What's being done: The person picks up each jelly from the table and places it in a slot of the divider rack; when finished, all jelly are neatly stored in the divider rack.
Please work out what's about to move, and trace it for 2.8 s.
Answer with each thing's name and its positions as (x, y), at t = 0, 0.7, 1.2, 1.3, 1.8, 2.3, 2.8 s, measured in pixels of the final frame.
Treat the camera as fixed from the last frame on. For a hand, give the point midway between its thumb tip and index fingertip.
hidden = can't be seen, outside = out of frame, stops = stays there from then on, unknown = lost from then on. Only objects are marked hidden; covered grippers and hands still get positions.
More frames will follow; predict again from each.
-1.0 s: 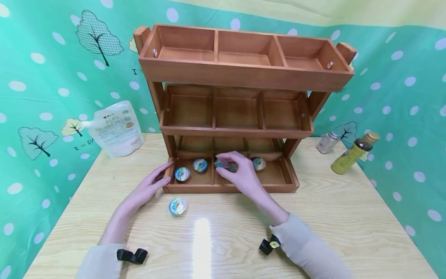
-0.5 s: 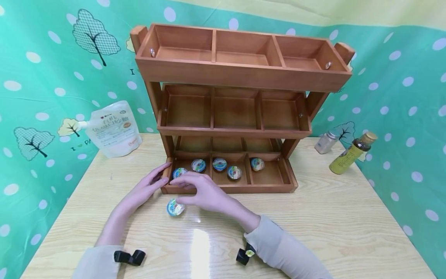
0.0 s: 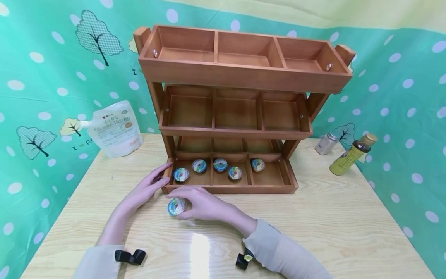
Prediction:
small jelly cup with blue lid: (176, 207) (178, 207) (203, 196) (213, 193) (262, 175) (274, 173) (272, 175)
right hand: (166, 209) (168, 208) (195, 200) (206, 196) (257, 176) (269, 173) (268, 175)

